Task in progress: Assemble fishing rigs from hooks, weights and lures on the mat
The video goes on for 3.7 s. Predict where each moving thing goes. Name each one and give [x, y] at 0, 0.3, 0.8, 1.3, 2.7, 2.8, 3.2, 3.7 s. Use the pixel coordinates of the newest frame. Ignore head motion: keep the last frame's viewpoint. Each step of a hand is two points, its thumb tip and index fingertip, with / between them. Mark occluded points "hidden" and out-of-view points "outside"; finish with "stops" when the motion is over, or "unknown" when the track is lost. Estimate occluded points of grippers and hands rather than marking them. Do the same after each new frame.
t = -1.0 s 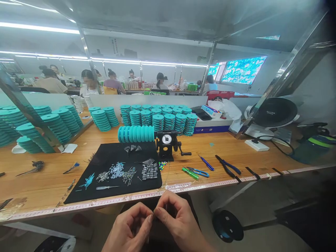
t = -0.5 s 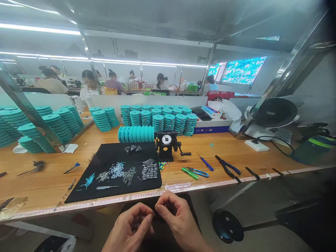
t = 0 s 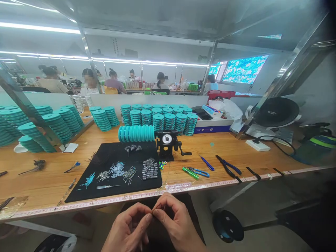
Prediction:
left hand: [154, 212]/[152, 220] [149, 206]/[149, 217] [142, 212]/[143, 220] [118, 190]/[118, 196] unknown
right hand: [154, 209]/[156, 216] [153, 214]/[156, 222] [144, 204]/[146, 208] [141, 173]/[139, 176] [130, 147]/[127, 149] [131, 138]/[127, 139] [135, 118]/[135, 119] [136, 119]/[135, 121]

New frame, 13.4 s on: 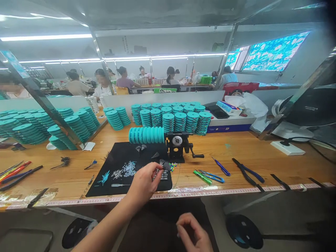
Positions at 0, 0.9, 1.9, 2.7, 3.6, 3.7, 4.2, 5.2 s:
bunch of dark grey line stoppers on wire loops: [165, 165] [156, 226] [165, 250] outside [155, 234] [157, 233] [161, 212] [150, 230]
left hand: [160, 169]/[160, 170] [159, 235]/[163, 232] [158, 251]/outside outside [152, 240]/[151, 243] [154, 238]/[151, 246] [159, 216]/[165, 210] [161, 229]/outside
right hand: [178, 223]/[178, 229] outside outside outside [154, 249]/outside [155, 248]/outside [164, 225]/[166, 246] [177, 224]/[176, 235]

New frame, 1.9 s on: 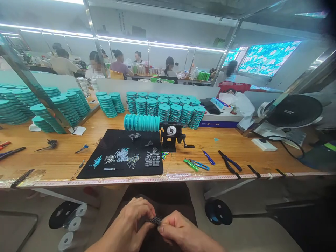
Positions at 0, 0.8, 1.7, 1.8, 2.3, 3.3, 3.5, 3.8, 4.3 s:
bunch of dark grey line stoppers on wire loops: [155, 220] [158, 221] [147, 208] [149, 207] [154, 190] [143, 205] [144, 206] stops
left hand: [149, 222]/[151, 225] [160, 224]/[158, 230] [144, 213]/[144, 215] [147, 211]/[144, 217] [152, 193]/[157, 189] [152, 205]/[149, 225] [154, 204]/[149, 225] [155, 206]/[151, 221] [155, 206]/[150, 226]
right hand: [161, 233]/[174, 244] [154, 228]/[162, 239] [146, 219]/[158, 239] [147, 218]/[159, 237] [156, 200]/[156, 217] [167, 201]/[165, 210] [163, 205]/[160, 210] [161, 207]/[155, 208] [161, 208]/[155, 211]

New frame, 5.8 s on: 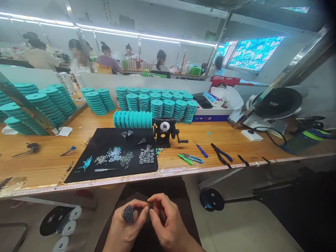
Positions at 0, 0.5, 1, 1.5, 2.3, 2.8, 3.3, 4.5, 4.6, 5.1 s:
bunch of dark grey line stoppers on wire loops: [129, 213] [95, 208] [128, 203] [133, 205] [135, 206] [129, 208] [116, 198] [118, 165] [119, 165] [116, 193]
left hand: [151, 209]/[149, 214] [123, 202]/[124, 206] [144, 203]/[143, 205] [144, 203]/[140, 213] [145, 207]/[138, 216] [150, 204]/[146, 213] [133, 196]/[132, 200] [122, 165]/[122, 165] [123, 165]/[122, 165] [130, 185]/[128, 192]
right hand: [152, 210]/[149, 206] [173, 197]/[168, 195] [153, 204]/[151, 207] [154, 196]/[155, 202] [147, 207]/[145, 211] [147, 204]/[146, 202] [165, 193]/[161, 192] [153, 193]/[156, 199] [152, 194]/[154, 200] [153, 198]/[149, 200]

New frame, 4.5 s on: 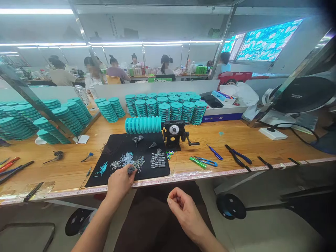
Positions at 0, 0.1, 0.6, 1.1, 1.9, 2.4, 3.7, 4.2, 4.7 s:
bunch of dark grey line stoppers on wire loops: [131, 169] [132, 169] [131, 198] [148, 208] [146, 209] [148, 210] stops
left hand: [135, 170]/[134, 170] [135, 170]/[134, 169] [144, 190]/[142, 197] [164, 209]/[163, 214] [165, 205]/[165, 212] stops
right hand: [167, 198]/[170, 204] [166, 199]/[168, 206] [167, 203]/[163, 206] [169, 202]/[166, 206] [171, 210]/[173, 216] [172, 210]/[174, 217] [174, 211]/[174, 217] [174, 211]/[175, 216] [173, 205]/[173, 212]

